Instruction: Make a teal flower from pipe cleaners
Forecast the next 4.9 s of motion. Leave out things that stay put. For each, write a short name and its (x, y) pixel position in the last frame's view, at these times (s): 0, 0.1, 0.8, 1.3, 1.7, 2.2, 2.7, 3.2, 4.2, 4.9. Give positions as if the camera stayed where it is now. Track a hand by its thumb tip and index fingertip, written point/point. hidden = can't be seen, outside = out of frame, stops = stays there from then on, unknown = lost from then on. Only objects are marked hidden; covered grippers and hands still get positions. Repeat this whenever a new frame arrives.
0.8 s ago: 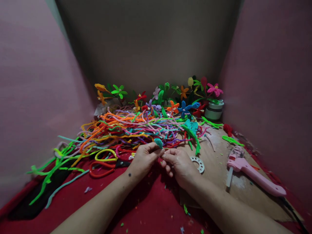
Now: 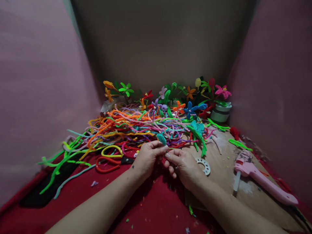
teal pipe cleaner petal: (162, 140) (162, 140) (169, 137) (165, 131) (197, 120) (201, 120) hidden hidden hidden hidden
long teal pipe cleaner: hidden hidden hidden hidden hidden hidden hidden hidden (165, 150) (182, 132)
left hand: (170, 147)/(165, 152) (170, 147)/(165, 151) (169, 147)/(168, 153) (168, 142)/(163, 151) (193, 128)/(189, 133) (199, 124)/(197, 126) (188, 123)/(180, 130) (154, 131)/(155, 133) (155, 147)/(156, 148) (156, 144)/(161, 144)
right hand: (164, 153)/(167, 159) (164, 153)/(167, 160) (166, 151)/(169, 159) (165, 158)/(166, 164) (164, 160)/(160, 163) (165, 161)/(157, 160) (165, 161)/(158, 162) (162, 160)/(161, 166) (164, 151)/(160, 148) (185, 135)/(184, 128)

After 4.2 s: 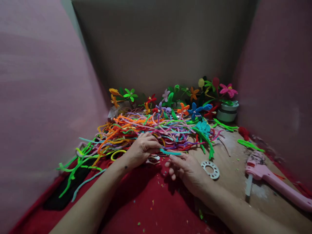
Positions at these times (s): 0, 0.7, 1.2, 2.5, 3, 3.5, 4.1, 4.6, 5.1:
long teal pipe cleaner: (172, 153) (187, 136) (189, 140) (181, 151) (175, 156) (175, 156) (177, 161) (184, 162) (184, 163)
left hand: (161, 151)/(163, 151) (163, 148)/(167, 148) (152, 143)/(154, 147) (170, 147)/(171, 150) (168, 147)/(165, 155) (172, 154)/(169, 159) (172, 157)/(172, 157) (163, 168)/(159, 174) (135, 150)/(141, 148)
right hand: (171, 155)/(167, 152) (191, 139)/(189, 132) (190, 139)/(186, 140) (176, 150)/(173, 153) (175, 163)/(168, 164) (177, 157)/(174, 160) (174, 153)/(175, 163) (178, 155)/(181, 155) (178, 156)/(181, 156)

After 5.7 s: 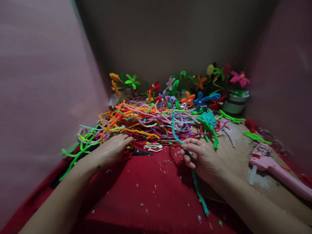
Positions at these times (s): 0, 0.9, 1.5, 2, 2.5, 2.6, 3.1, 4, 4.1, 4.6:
long teal pipe cleaner: (188, 151) (189, 150) (189, 151) (189, 152) (190, 152) (190, 152) (190, 152) (192, 147) (190, 148) (179, 151)
red and yellow handled scissors: (131, 151) (150, 143) (160, 142) (159, 143) (159, 145) (159, 145) (159, 148) (159, 137) stops
left hand: (130, 151)/(134, 147) (143, 144)/(153, 138) (147, 145)/(158, 138) (145, 148)/(158, 140) (144, 150)/(157, 142) (143, 150)/(157, 142) (148, 153)/(158, 147) (161, 147)/(160, 140) (168, 148)/(167, 143) (171, 142)/(168, 134)
right hand: (182, 145)/(184, 145) (183, 144)/(184, 142) (182, 145)/(184, 143) (182, 146)/(184, 143) (182, 148)/(182, 136) (183, 147)/(182, 135) (183, 148)/(183, 136) (183, 142)/(185, 143) (181, 142)/(183, 145) (174, 150)/(173, 154)

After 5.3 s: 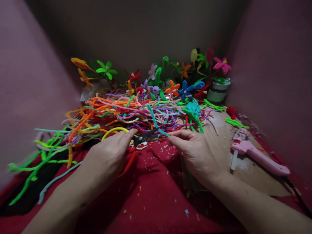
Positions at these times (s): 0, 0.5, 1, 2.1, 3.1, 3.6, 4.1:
long teal pipe cleaner: (172, 138) (173, 138) (173, 138) (172, 139) (176, 133) (171, 138) (167, 149)
red and yellow handled scissors: (133, 142) (136, 145) (137, 145) (139, 146) (140, 150) (140, 161) (143, 164)
left hand: (124, 148)/(136, 132) (123, 153)/(138, 137) (123, 154)/(138, 138) (122, 154)/(139, 140) (135, 156)/(146, 144) (144, 153)/(148, 143) (160, 133)/(157, 138)
right hand: (170, 137)/(166, 140) (170, 137)/(167, 138) (169, 139)/(168, 141) (170, 138)/(169, 142) (172, 131)/(170, 131) (166, 137)/(167, 137) (162, 144)/(163, 147)

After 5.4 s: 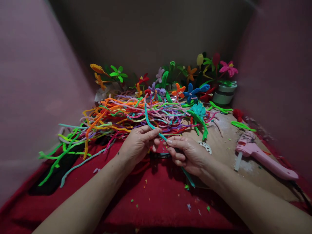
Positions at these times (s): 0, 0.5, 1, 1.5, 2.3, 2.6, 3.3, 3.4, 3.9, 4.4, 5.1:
left hand: (160, 129)/(160, 130) (155, 126)/(157, 126) (162, 133)/(161, 132) (165, 137)/(165, 136) (167, 138)/(168, 137) (165, 136)/(165, 136) stops

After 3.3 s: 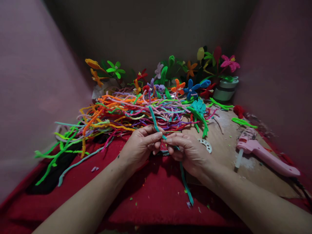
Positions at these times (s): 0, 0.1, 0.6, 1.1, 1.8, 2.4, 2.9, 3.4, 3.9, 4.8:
long teal pipe cleaner: (170, 143) (170, 143) (169, 143) (169, 143) (171, 144) (172, 143) (173, 141) (176, 138) (178, 135) (176, 138)
red and yellow handled scissors: (161, 153) (161, 153) (161, 153) (161, 153) (161, 153) (161, 153) (161, 153) (148, 154) (140, 142) (142, 143)
left hand: (164, 133)/(164, 132) (164, 134)/(164, 133) (164, 134)/(163, 133) (163, 134)/(163, 133) (164, 135)/(164, 135) (163, 134)/(162, 133) (161, 139)/(159, 141) (144, 155)/(150, 150) (131, 143)/(142, 138) (130, 145)/(142, 138)
right hand: (167, 141)/(167, 143) (166, 141)/(168, 142) (165, 141)/(169, 142) (165, 140)/(170, 143) (168, 139)/(167, 148) (169, 136)/(168, 143) (168, 138)/(169, 143) (171, 135)/(171, 137) (174, 132)/(175, 133) (173, 137)/(172, 138)

